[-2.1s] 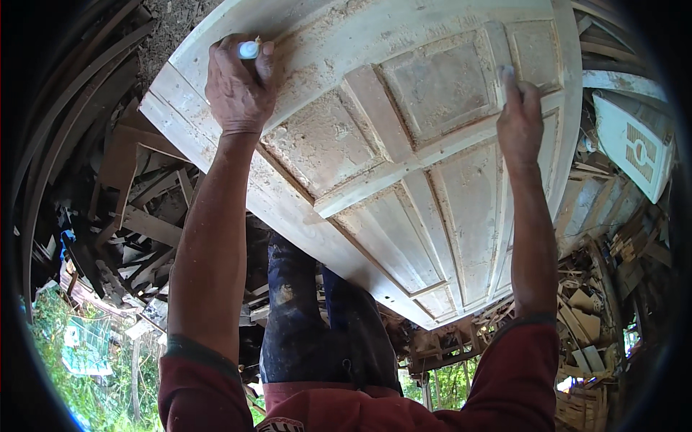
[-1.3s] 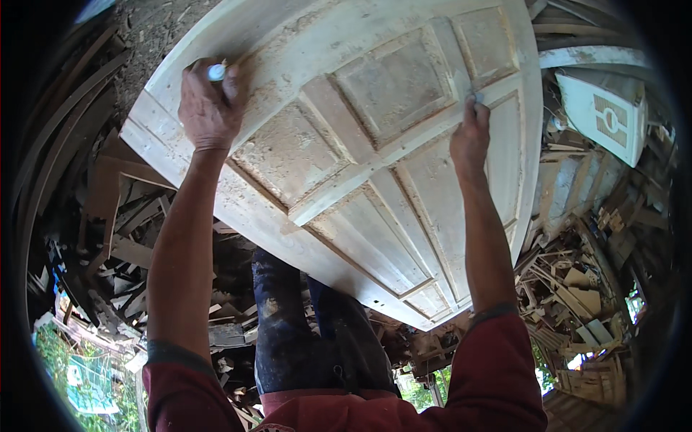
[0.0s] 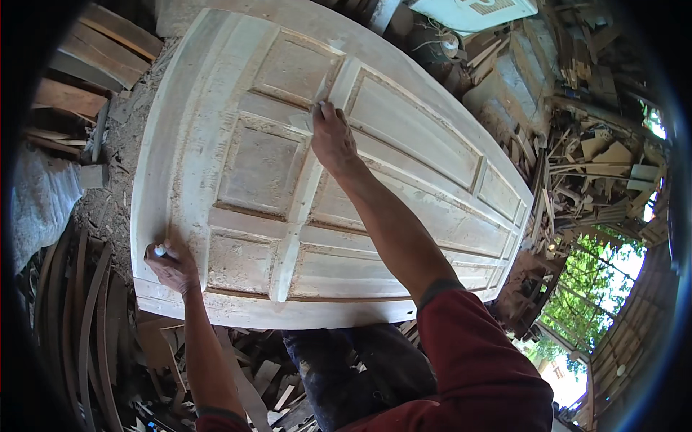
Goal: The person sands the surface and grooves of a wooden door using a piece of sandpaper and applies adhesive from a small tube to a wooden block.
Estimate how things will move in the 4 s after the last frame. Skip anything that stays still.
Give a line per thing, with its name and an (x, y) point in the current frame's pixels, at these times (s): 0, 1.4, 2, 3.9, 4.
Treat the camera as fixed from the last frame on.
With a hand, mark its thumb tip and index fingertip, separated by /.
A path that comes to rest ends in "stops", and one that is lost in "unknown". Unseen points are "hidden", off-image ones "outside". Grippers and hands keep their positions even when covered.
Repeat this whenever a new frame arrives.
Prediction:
gray piece of sandpaper: (322, 107) (446, 182) (472, 198) (433, 123) (450, 131)
small white glue bottle: (160, 251) (329, 203) (320, 203) (352, 217) (358, 214)
left hand: (167, 238)/(153, 243) (339, 203)/(326, 194) (330, 200)/(316, 192) (362, 214)/(346, 203) (365, 213)/(349, 201)
right hand: (320, 130)/(318, 109) (448, 191)/(450, 184) (472, 208)/(476, 197) (443, 133)/(435, 122) (460, 143)/(453, 132)

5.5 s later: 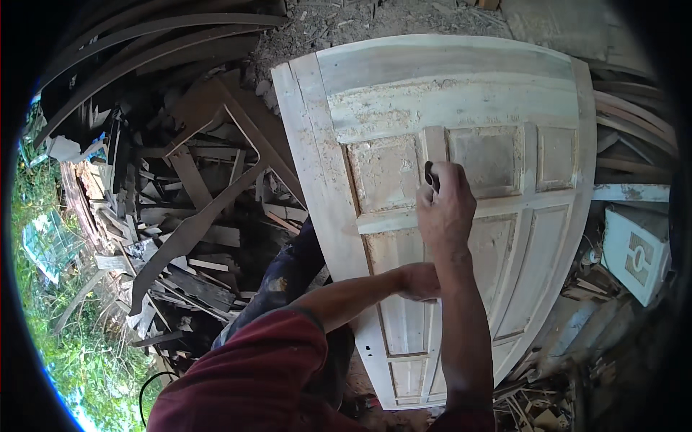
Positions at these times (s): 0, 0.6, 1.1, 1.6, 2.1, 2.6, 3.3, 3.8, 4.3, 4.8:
gray piece of sandpaper: (431, 176) (349, 107) (330, 94) (333, 98) (398, 83) (387, 73) (341, 123) (327, 87) (423, 111) (337, 94)
small white glue bottle: hidden (273, 236) (253, 104) (279, 55) (294, 61) (298, 60) (285, 83) (273, 24) (374, 20) (501, 87)
left hand: (437, 299)/(450, 285) (284, 234)/(277, 225) (265, 98)/(262, 96) (291, 50)/(281, 61) (306, 57)/(288, 63) (328, 67)/(292, 58) (308, 72)/(289, 80) (291, 13)/(281, 25) (398, 31)/(393, 19) (502, 95)/(507, 80)
right hand: (432, 184)/(440, 174) (334, 130)/(337, 102) (317, 130)/(321, 100) (323, 125)/(323, 94) (361, 116)/(375, 85) (335, 105)/(378, 63) (296, 138)/(329, 116) (278, 110)/(308, 85) (399, 121)/(426, 109) (316, 107)/(336, 86)

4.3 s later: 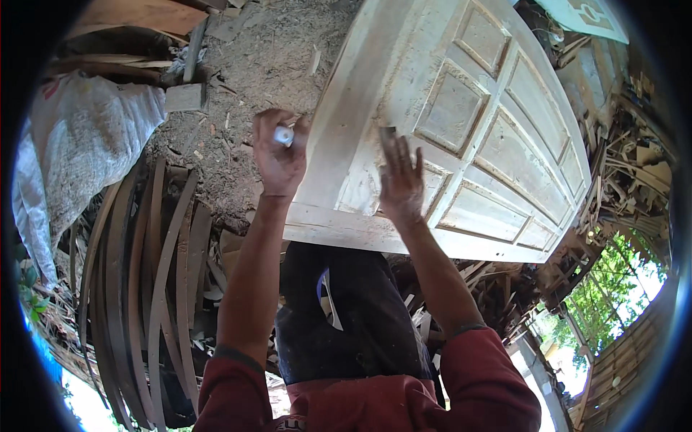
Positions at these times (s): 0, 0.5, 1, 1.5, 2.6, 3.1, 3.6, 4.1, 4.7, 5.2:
gray piece of sandpaper: (388, 137) (335, 187) (312, 207) (339, 220) (430, 235) (348, 220) (305, 193) (315, 187) (313, 218) (357, 218)
small white glue bottle: (283, 135) (408, 52) (395, 64) (391, 42) (397, 24) (416, 24) (412, 32) (416, 40) (424, 38) (412, 34)
left hand: (307, 118)/(290, 115) (415, 57)/(405, 42) (412, 75)/(398, 58) (407, 62)/(386, 39) (412, 44)/(395, 26) (429, 48)/(420, 35) (428, 52)/(417, 41) (428, 62)/(417, 49) (436, 62)/(427, 46) (426, 57)/(416, 44)
right hand: (385, 161)/(389, 136) (330, 214)/(322, 190) (277, 224)/(296, 203) (292, 216)/(318, 211) (401, 217)/(416, 223) (310, 210)/(337, 209) (259, 191)/(294, 187) (271, 185)/(303, 181) (275, 208)/(305, 203) (335, 209)/(358, 212)

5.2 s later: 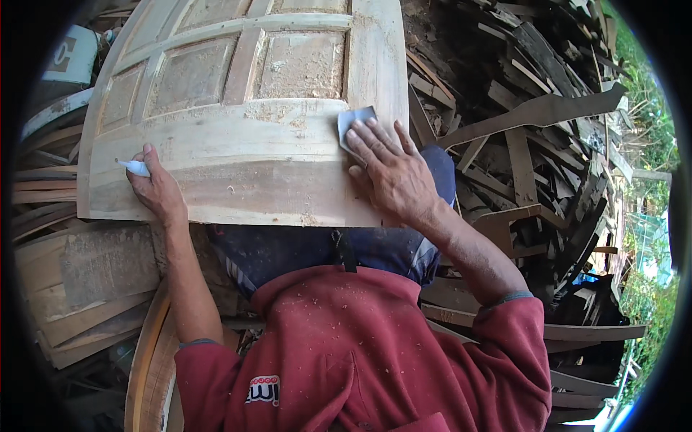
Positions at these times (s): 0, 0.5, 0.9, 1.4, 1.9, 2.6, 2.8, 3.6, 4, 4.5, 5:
gray piece of sandpaper: (357, 126) (386, 35) (374, 144) (346, 132) (369, 25) (195, 176) stops
small white glue bottle: (137, 167) (151, 154) (145, 160) (143, 157) (136, 156) (312, 130) (410, 143) (412, 134) (427, 137) (415, 138) (418, 139)
left hand: (146, 144)/(149, 153) (158, 138)/(158, 145) (156, 140)/(156, 146) (153, 141)/(153, 148) (145, 137)/(147, 145) (340, 121)/(319, 101) (331, 149)/(303, 111) (344, 84)/(310, 46) (299, 132)/(287, 109) (262, 171)/(249, 151) (266, 172)/(255, 155)
right hand: (359, 155)/(359, 122) (359, 77)/(373, 49) (368, 189)/(367, 152) (345, 197)/(340, 159) (345, 50)/(343, 34) (322, 165)/(319, 123) (407, 155)/(398, 132) (417, 141)/(412, 125) (436, 136)/(426, 122) (427, 135)/(413, 131) (428, 138)/(416, 128)

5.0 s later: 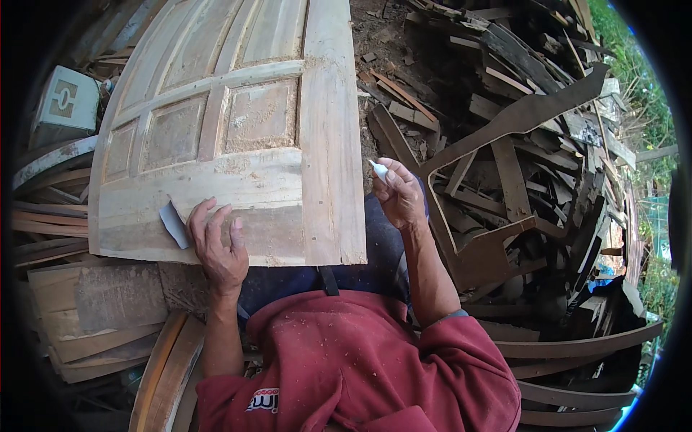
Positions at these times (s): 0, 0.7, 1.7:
small white glue bottle: (382, 172) (377, 173) (353, 146)
left hand: (236, 220)/(226, 206) (267, 211)/(257, 191) (133, 304)/(119, 292)
right hand: (390, 170)/(380, 161) (371, 180)/(375, 165) (344, 149)/(350, 132)

